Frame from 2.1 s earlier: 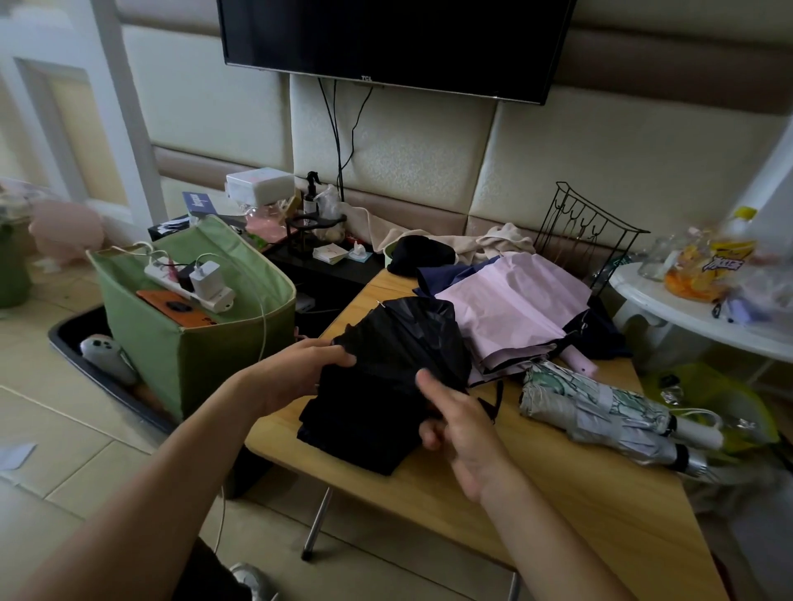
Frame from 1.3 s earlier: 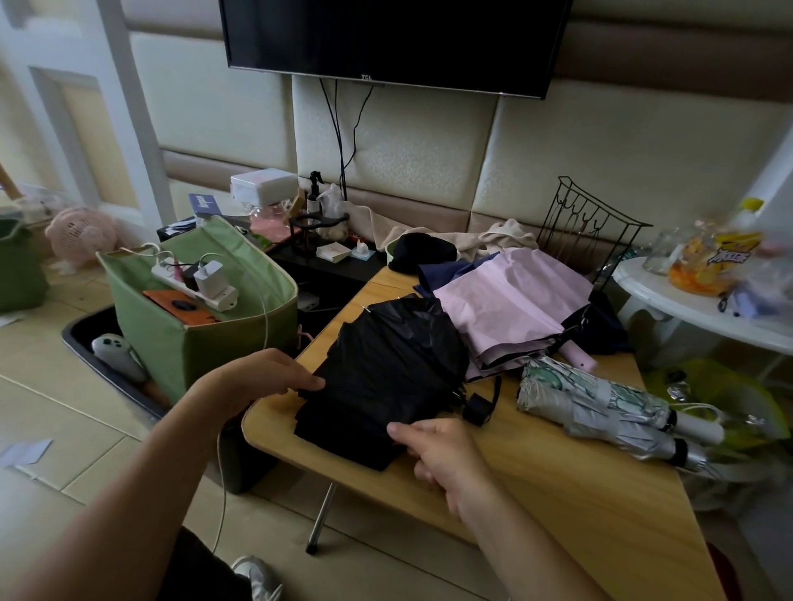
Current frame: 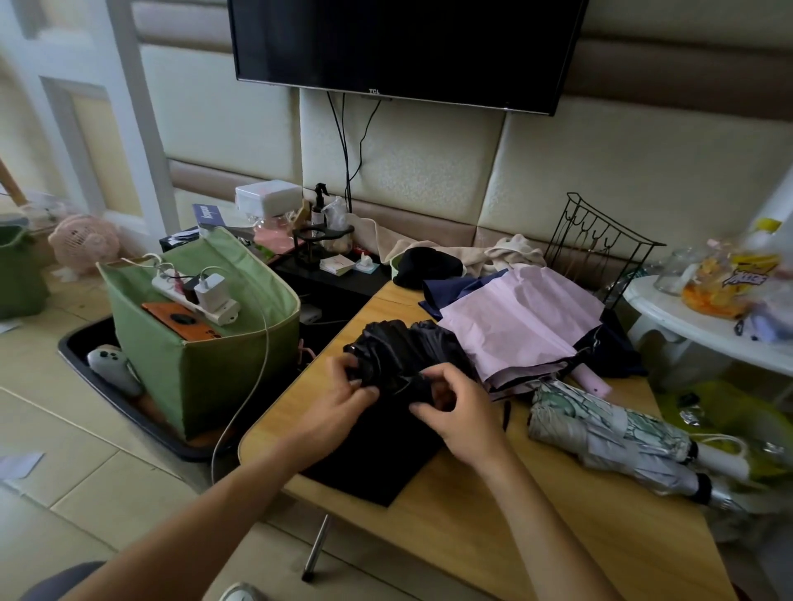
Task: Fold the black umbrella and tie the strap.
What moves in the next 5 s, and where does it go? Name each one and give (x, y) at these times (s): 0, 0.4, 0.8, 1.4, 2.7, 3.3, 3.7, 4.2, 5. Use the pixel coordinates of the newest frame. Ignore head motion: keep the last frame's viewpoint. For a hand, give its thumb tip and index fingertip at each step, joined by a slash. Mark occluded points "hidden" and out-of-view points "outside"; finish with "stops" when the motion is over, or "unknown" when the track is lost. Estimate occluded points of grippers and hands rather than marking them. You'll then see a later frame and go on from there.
black folding umbrella: (387, 406) (384, 406) (383, 409) (382, 407) (402, 393) (380, 411) (381, 410) (399, 403) (397, 399)
left hand: (377, 388)/(365, 361) (357, 380)/(357, 391) (346, 379)/(343, 391) (334, 390)/(334, 387) (405, 452)/(406, 388) (350, 348)/(381, 373) (359, 398)/(362, 365) (406, 419)/(418, 380) (407, 466)/(410, 389)
right hand: (409, 404)/(416, 383) (414, 418)/(434, 394) (400, 433)/(421, 432) (384, 456)/(395, 452) (456, 358)/(467, 342) (401, 457)/(400, 453) (386, 473)/(382, 472) (401, 466)/(383, 466) (421, 345)/(439, 345)

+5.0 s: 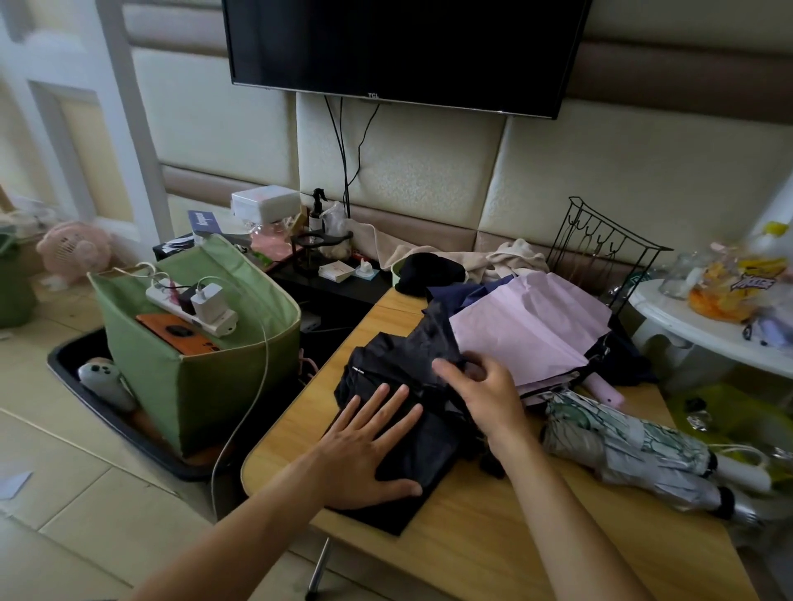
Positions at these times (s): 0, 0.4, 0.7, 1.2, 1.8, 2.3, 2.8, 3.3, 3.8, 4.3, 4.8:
black folding umbrella: (406, 415) (383, 432) (379, 436) (379, 436) (372, 438) (373, 439) (370, 437) (381, 436) (383, 437) stops
left hand: (419, 486)/(420, 404) (381, 388)/(395, 395) (372, 369)/(381, 389) (330, 447)/(348, 415) (339, 444)/(337, 438) (308, 467)/(318, 467) (311, 423)/(323, 432) (355, 438)/(363, 440) (355, 455)/(362, 453) (376, 441)/(353, 449) (380, 427)/(346, 445)
right hand: (431, 358)/(448, 357) (420, 431)/(411, 417) (409, 468)/(393, 456) (408, 465)/(411, 459) (390, 425)/(408, 373) (372, 447)/(411, 373) (371, 446)/(410, 373) (372, 444)/(411, 374) (376, 429)/(406, 378) (396, 418)/(417, 391) (388, 426)/(420, 413)

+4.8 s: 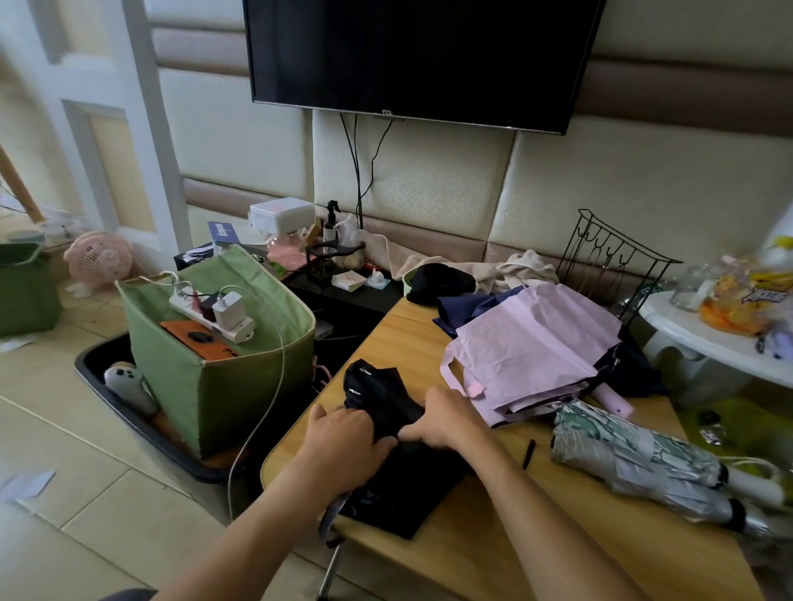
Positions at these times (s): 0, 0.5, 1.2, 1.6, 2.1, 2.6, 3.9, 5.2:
black folding umbrella: (399, 446) (419, 421) (433, 442) (436, 444) (440, 436) (433, 433) (426, 428) (420, 419)
left hand: (393, 432)/(360, 449) (402, 387)/(384, 418) (413, 416)/(410, 411) (435, 415)/(421, 409) (436, 410)/(434, 395) (442, 400)/(436, 380) (435, 401)/(422, 394) (444, 378)/(418, 397)
right hand: (400, 432)/(431, 420) (420, 390)/(429, 393) (462, 421)/(465, 431) (458, 408)/(448, 410) (454, 405)/(430, 413) (427, 411)/(439, 405) (422, 449)/(428, 429) (415, 415)/(435, 408)

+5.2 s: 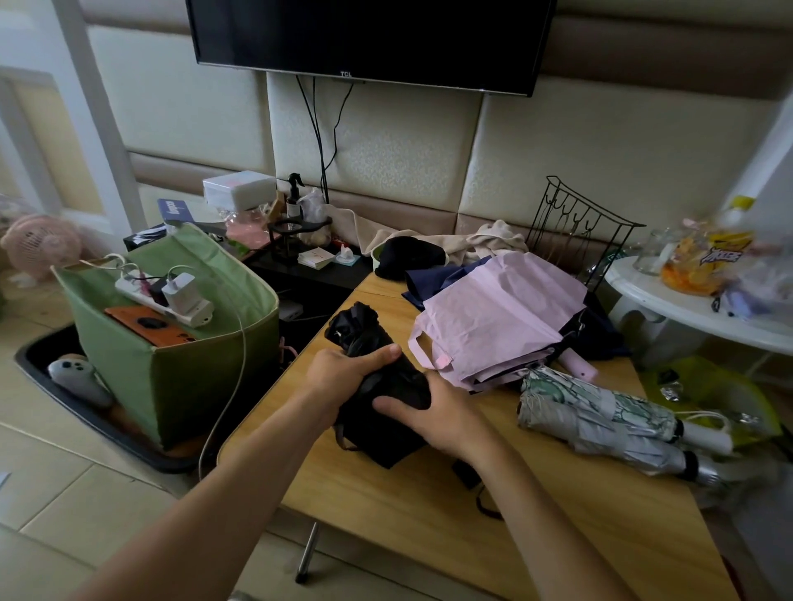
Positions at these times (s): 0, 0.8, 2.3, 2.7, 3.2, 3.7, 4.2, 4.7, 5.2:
black folding umbrella: (384, 394) (410, 386) (418, 374) (407, 379) (410, 376) (426, 377) (411, 371) (429, 367) (431, 374)
left hand: (407, 352)/(383, 372) (408, 369)/(368, 342) (403, 355)/(384, 373) (407, 365)/(405, 369) (416, 359)/(407, 357) (418, 364)/(406, 379) (423, 351)/(413, 366) (403, 373)/(410, 380) (383, 347)/(403, 367)
right hand: (376, 391)/(401, 382) (404, 380)/(411, 383) (411, 355)/(407, 368) (405, 394)/(387, 399) (383, 393)/(397, 379) (404, 399)/(410, 401) (379, 399)/(409, 365) (413, 385)/(417, 391) (421, 391)/(424, 387)

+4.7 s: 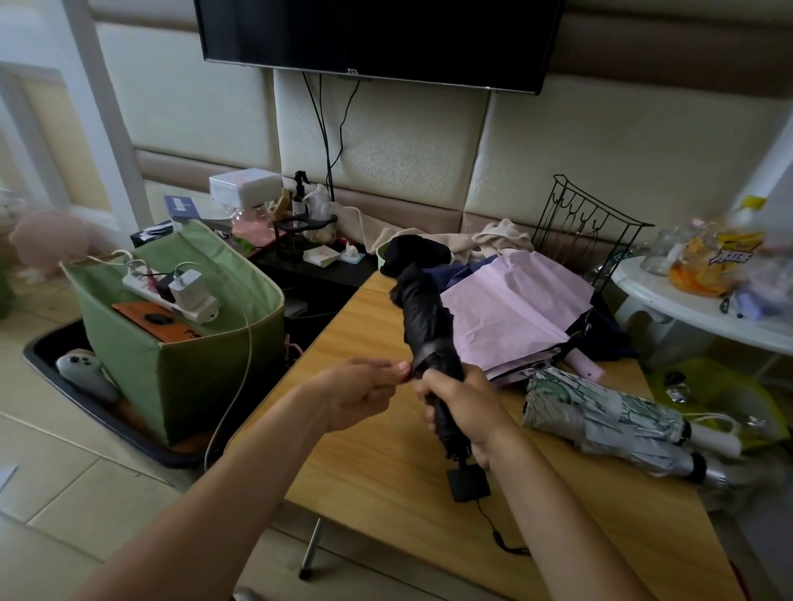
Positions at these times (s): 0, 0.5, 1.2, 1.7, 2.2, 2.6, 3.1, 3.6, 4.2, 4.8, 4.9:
black folding umbrella: (435, 366) (437, 373) (421, 433) (442, 396) (442, 397) (445, 397) (463, 389) (453, 385) (454, 373) stops
left hand: (409, 371)/(416, 378) (388, 345)/(409, 366) (423, 383)/(432, 378) (420, 362)/(424, 360) (396, 377)/(403, 373) (409, 363)/(406, 396) (431, 398)/(424, 411) (436, 378)/(433, 392) (428, 373)/(436, 371) (429, 362)/(426, 371) (431, 359)/(420, 374)
right hand: (419, 383)/(424, 389) (427, 389)/(429, 385) (441, 467)/(436, 446) (441, 396)/(447, 375) (458, 396)/(457, 359) (459, 401)/(462, 367) (455, 408)/(468, 406) (434, 403)/(429, 407) (430, 375)/(447, 365) (435, 365)/(436, 371) (441, 360)/(431, 372)

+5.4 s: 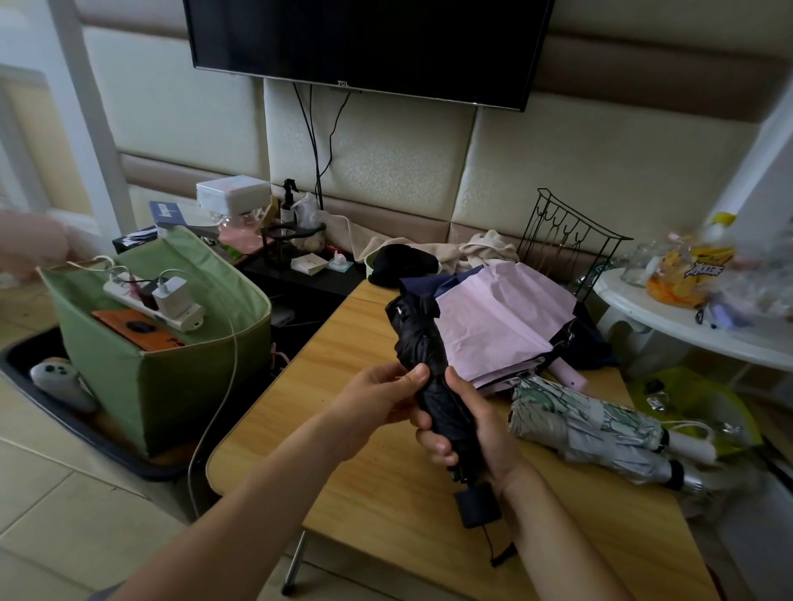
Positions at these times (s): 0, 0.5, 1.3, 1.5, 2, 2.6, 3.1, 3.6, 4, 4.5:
black folding umbrella: (437, 394) (431, 400) (402, 414) (408, 422) (455, 406) (439, 405) (423, 410) (407, 422) (415, 432) (415, 428)
left hand: (427, 371)/(435, 378) (437, 373)/(434, 368) (389, 316)/(384, 333) (401, 318)/(401, 335) (444, 377)/(435, 384) (413, 390)/(410, 400) (461, 384)/(439, 386) (432, 394)/(425, 390) (446, 405)/(433, 394) (430, 408)/(426, 380)
right hand: (442, 368)/(409, 397) (408, 429)/(416, 432) (398, 412)/(388, 400) (389, 445)/(391, 447) (431, 407)/(448, 402) (412, 411)/(421, 409) (400, 421)/(422, 401) (444, 369)/(438, 396) (456, 382)/(440, 381) (463, 383)/(455, 383)

